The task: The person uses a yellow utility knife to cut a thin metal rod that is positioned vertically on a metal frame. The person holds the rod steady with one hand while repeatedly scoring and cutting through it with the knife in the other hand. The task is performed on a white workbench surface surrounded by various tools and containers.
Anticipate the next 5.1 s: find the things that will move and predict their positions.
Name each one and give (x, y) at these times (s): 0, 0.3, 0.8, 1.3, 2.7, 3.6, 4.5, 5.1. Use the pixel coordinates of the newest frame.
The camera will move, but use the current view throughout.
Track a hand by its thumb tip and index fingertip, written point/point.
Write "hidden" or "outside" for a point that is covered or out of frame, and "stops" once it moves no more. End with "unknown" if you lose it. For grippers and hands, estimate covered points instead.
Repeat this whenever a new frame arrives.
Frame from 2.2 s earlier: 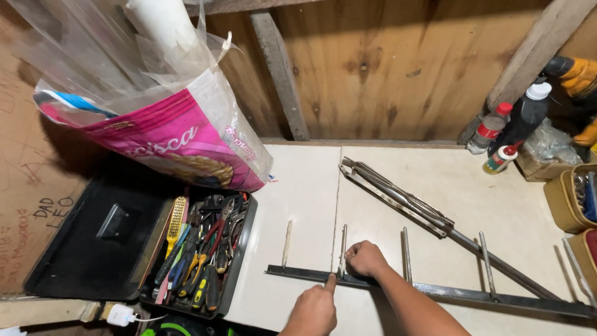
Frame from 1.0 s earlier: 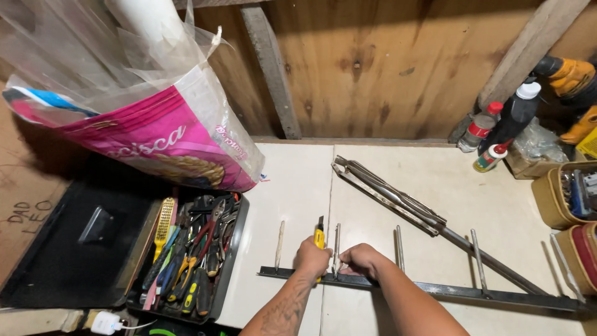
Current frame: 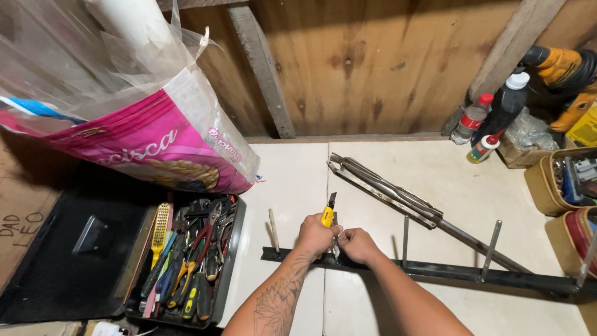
yellow utility knife: (326, 218) (327, 219) (323, 223) (328, 236) (329, 239) (322, 237) (333, 236) (319, 261)
black metal frame with upright rods: (424, 271) (424, 270) (424, 276) (423, 276) (426, 276) (427, 284) stops
scrap of whitish tape: (336, 249) (337, 248) (338, 252) (341, 251) (347, 253) (348, 264) (342, 261) (338, 259)
left hand: (340, 228)/(332, 227) (342, 230)/(332, 226) (338, 230)/(332, 225) (331, 250)/(334, 240) (330, 252)/(329, 245) (326, 254)/(327, 245) (332, 254)/(332, 239) (328, 279)/(319, 263)
right hand: (339, 242)/(340, 246) (340, 242)/(339, 245) (341, 251)/(340, 248) (344, 253)/(340, 243) (349, 252)/(354, 256) (352, 257)/(344, 252) (342, 258)/(338, 253) (340, 264)/(331, 253)

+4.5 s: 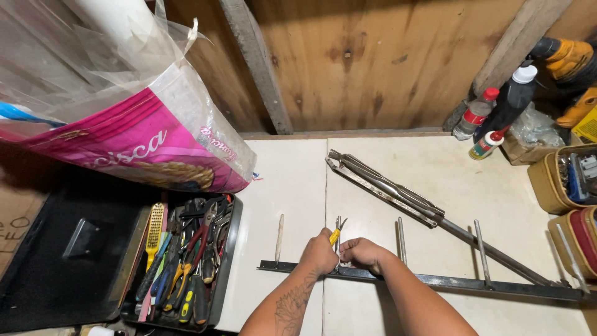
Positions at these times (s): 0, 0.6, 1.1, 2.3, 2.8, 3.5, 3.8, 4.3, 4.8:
yellow utility knife: (333, 238) (319, 264) stops
left hand: (332, 257)/(332, 241) (329, 283)/(319, 266) (326, 279)/(319, 264) (326, 280)/(319, 268) stops
right hand: (342, 258)/(338, 252) (340, 265)/(331, 254) (342, 264)/(339, 255) (342, 261)/(338, 253) (342, 260)/(343, 251) (343, 261)/(350, 250) stops

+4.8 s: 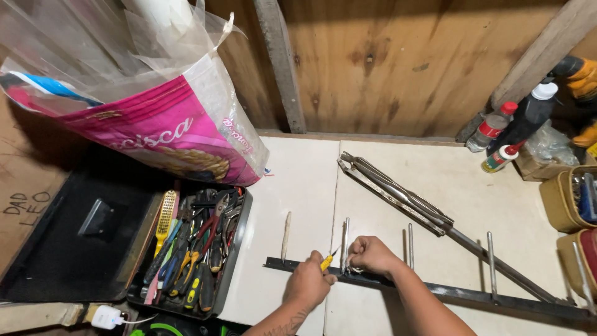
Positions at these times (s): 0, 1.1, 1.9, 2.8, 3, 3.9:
yellow utility knife: (326, 264) (326, 273) (325, 285) (326, 286) (327, 286) (330, 281)
scrap of whitish tape: (354, 266) (368, 263) hidden hidden hidden hidden
left hand: (335, 278)/(325, 269) (328, 277)/(328, 263) (320, 289)/(330, 272) (322, 290)/(330, 272) (322, 291)/(330, 271) (327, 287)/(332, 266)
right hand: (354, 263)/(360, 252) (367, 250)/(362, 252) (353, 284)/(354, 277) (353, 283)/(354, 278) (353, 283)/(354, 278) (355, 278)/(355, 273)

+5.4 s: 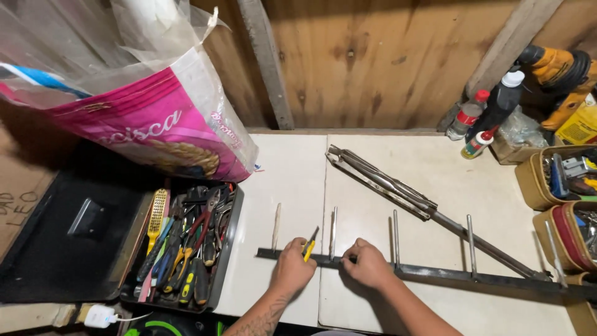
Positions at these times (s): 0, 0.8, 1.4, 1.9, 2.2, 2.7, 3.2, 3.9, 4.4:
yellow utility knife: (309, 251) (303, 251) (305, 250) (301, 249) (303, 248) (320, 238) (314, 241) (319, 249) (320, 246)
left hand: (309, 260)/(305, 241) (307, 259)/(301, 242) (308, 259)/(302, 243) (303, 259)/(297, 244) (304, 257)/(299, 243) (328, 239)/(323, 233) (323, 242)/(320, 238) (332, 252)/(329, 236) (328, 246)/(327, 234)
right hand: (344, 260)/(344, 261) (339, 248)/(340, 255) (339, 250)/(340, 254) (342, 248)/(341, 253) (345, 248)/(345, 255) (359, 239)/(353, 245) (359, 239)/(359, 243) (340, 248)/(343, 232) (359, 249)/(353, 245)

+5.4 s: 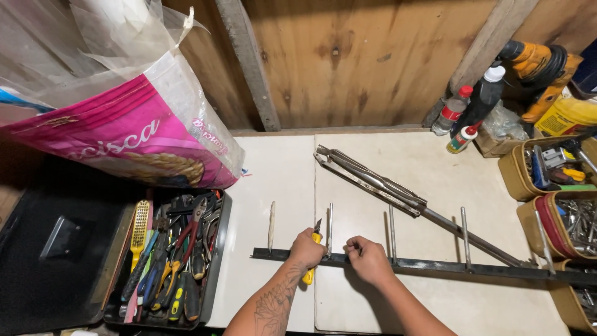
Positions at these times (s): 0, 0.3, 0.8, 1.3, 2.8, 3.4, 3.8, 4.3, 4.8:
yellow utility knife: (312, 251) (312, 252) (311, 250) (308, 255) (308, 244) (318, 242) (318, 255) (322, 260) (307, 240)
scrap of whitish tape: hidden hidden hidden hidden (357, 245) (347, 250) (343, 253) (348, 248) hidden
left hand: (324, 250)/(320, 238) (325, 250)/(320, 239) (320, 249)/(319, 241) (320, 253)/(321, 243) (326, 240)/(317, 230) (342, 247)/(331, 230) (338, 239)/(334, 235) (342, 243)/(341, 236) (314, 247)/(316, 233)
right hand: (354, 250)/(347, 247) (354, 251)/(348, 247) (353, 250)/(349, 247) (345, 250)/(343, 248) (354, 234)/(349, 232) (352, 221)/(335, 233) (342, 238)/(329, 235) (345, 245)/(336, 230) (360, 231)/(350, 230)

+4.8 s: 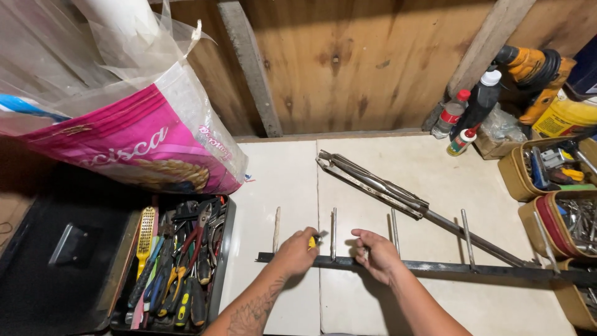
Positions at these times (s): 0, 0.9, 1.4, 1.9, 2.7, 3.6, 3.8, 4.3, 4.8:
yellow utility knife: (311, 245) (292, 249) stops
left hand: (318, 251)/(320, 237) (309, 254)/(324, 244) (308, 253)/(322, 246) (307, 254)/(324, 244) (310, 254)/(324, 246) (308, 254)/(322, 245) (309, 254)/(323, 244) (313, 256)/(324, 245) (313, 258)/(329, 252)
right hand: (363, 234)/(353, 233) (355, 266)/(354, 266) stops

